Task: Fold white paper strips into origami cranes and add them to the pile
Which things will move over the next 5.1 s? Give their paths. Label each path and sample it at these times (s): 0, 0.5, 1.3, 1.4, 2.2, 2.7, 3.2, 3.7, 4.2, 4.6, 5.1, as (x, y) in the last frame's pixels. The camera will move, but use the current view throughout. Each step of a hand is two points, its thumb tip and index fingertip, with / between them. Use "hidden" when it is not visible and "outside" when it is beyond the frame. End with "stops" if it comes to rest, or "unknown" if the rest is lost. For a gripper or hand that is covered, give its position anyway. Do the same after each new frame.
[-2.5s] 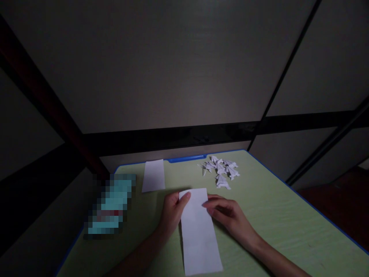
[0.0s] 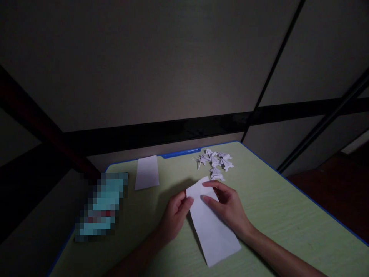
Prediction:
white paper strip: (211, 220) (199, 223) (199, 222) (195, 222) (199, 227) (200, 229) (200, 235) (201, 236) (202, 236) (199, 225) (198, 226)
left hand: (194, 198)/(199, 196) (188, 201)/(197, 187) (198, 203)/(198, 183) (195, 196)/(198, 191) (207, 210)/(207, 199) (207, 206)/(209, 204) (208, 208)/(208, 209) (208, 208)/(211, 210) (206, 206)/(211, 205) (205, 207)/(203, 211) (202, 205)/(204, 211)
right hand: (205, 198)/(204, 186) (202, 203)/(201, 187) (205, 194)/(202, 193) (204, 194)/(202, 194) (202, 186)/(204, 189) (200, 190)/(205, 187) (201, 190)/(201, 187) (201, 190)/(202, 189) (197, 194)/(198, 191) (201, 191)/(203, 188) (201, 192)/(201, 191)

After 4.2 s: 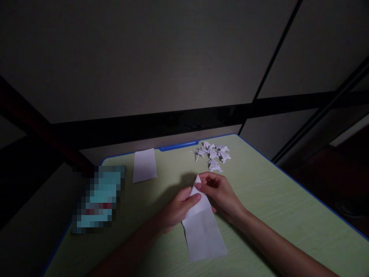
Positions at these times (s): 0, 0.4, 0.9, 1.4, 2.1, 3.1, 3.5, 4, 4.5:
white paper strip: (201, 223) (197, 213) (197, 214) (196, 212) (196, 210) (196, 212) (197, 215) stops
left hand: (205, 196)/(209, 195) (204, 197)/(202, 200) (201, 195)/(202, 200) (200, 192)/(201, 198) (199, 191)/(199, 199) (201, 196)/(199, 203) stops
right hand: (196, 185)/(197, 181) (200, 181)/(202, 179) (199, 182)/(200, 181) (196, 187)/(198, 190) (197, 185)/(200, 190) (201, 180)/(202, 185) (204, 177)/(204, 179) (201, 179)/(202, 188) (198, 184)/(200, 190)

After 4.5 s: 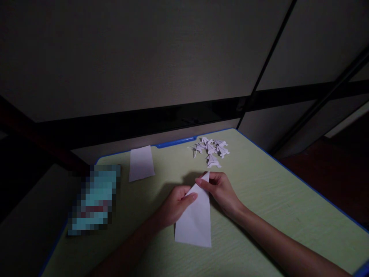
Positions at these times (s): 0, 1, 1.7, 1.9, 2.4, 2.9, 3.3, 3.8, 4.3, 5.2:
white paper strip: (195, 213) (195, 212) (196, 208) (196, 208) (197, 207) (198, 206) (195, 216) (193, 228) (194, 234) (190, 225)
left hand: (201, 194)/(198, 203) (201, 194)/(198, 201) (193, 192)/(193, 199) (193, 191)/(191, 200) (192, 191)/(188, 202) (192, 190)/(187, 200) (192, 189)/(186, 201) (191, 187)/(188, 195) (189, 184)/(188, 196) (190, 186)/(190, 192)
right hand: (196, 180)/(198, 187) (207, 170)/(201, 180) (196, 181)/(200, 191) (196, 181)/(201, 191) (196, 181)/(200, 191) (196, 181)/(201, 190) (193, 188)/(197, 197) (189, 200)/(195, 207) (184, 204)/(197, 212) (186, 192)/(194, 204)

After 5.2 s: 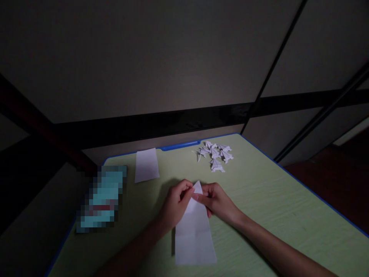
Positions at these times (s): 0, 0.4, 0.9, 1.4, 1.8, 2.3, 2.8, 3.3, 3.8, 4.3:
white paper strip: (194, 228) (199, 221) (214, 206) (204, 214) (192, 231) (195, 231) (194, 230) (216, 197) (204, 220) (199, 204)
left hand: (195, 190)/(194, 195) (196, 191)/(193, 198) (196, 192)/(195, 200) (196, 189)/(196, 193) (201, 201)/(199, 212) (202, 204)/(198, 215) (198, 196)/(196, 206) (194, 199)/(194, 208) (200, 200)/(195, 208) (191, 188)/(184, 197)
right hand: (191, 195)/(199, 207) (195, 189)/(199, 200) (214, 172)/(218, 184) (207, 176)/(210, 189) (209, 200)/(202, 205) (224, 193)/(222, 198) (196, 190)/(202, 198) (221, 167)/(226, 176) (206, 181)/(215, 191) (213, 176)/(210, 173)

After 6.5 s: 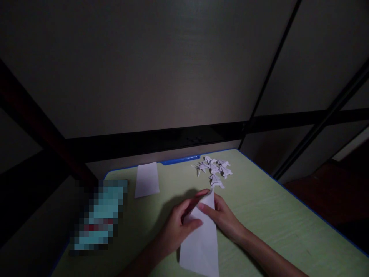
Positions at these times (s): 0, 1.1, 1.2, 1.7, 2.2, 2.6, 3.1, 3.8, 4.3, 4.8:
white paper strip: (201, 235) (189, 217) (190, 211) (195, 200) (194, 201) (193, 204) (190, 204) (193, 195) (194, 199) (194, 201)
left hand: (201, 219)/(200, 204) (182, 194)/(182, 200) (184, 196)/(184, 201) (185, 195)/(189, 201) (191, 202)/(190, 197) (190, 200)/(190, 196) (183, 199)/(177, 182) (189, 203)/(192, 199) (190, 201)/(186, 205) (190, 201)/(184, 203)
right hand: (199, 207)/(198, 198) (197, 220)/(194, 215) (198, 218)/(196, 216) (200, 204)/(207, 209) (200, 207)/(209, 202) (198, 210)/(196, 199) (200, 209)/(197, 201) (201, 198)/(202, 206) (201, 199)/(206, 208) (200, 201)/(208, 209)

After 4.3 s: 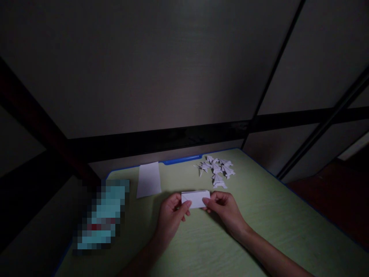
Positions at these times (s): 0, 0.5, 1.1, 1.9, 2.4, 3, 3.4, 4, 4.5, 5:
white paper strip: (196, 199) (196, 202) (195, 201) (196, 203) (195, 202) (199, 199) (202, 205) (204, 212) (200, 208) (195, 209)
left hand: (192, 202)/(188, 206) (192, 202)/(186, 203) (191, 202)/(187, 199) (192, 202)/(188, 203) (189, 199)/(189, 202) (193, 205)/(195, 203) (198, 212)/(195, 214) (199, 213)/(197, 217) (194, 207)/(194, 200) (195, 208)/(192, 206)
right hand: (203, 200)/(209, 209) (202, 202)/(211, 210) (203, 199)/(212, 208) (206, 195)/(208, 203) (204, 198)/(204, 200) (205, 198)/(207, 189) (204, 201)/(205, 191) (205, 202)/(206, 190) (207, 207)/(204, 187) (200, 205)/(201, 198)

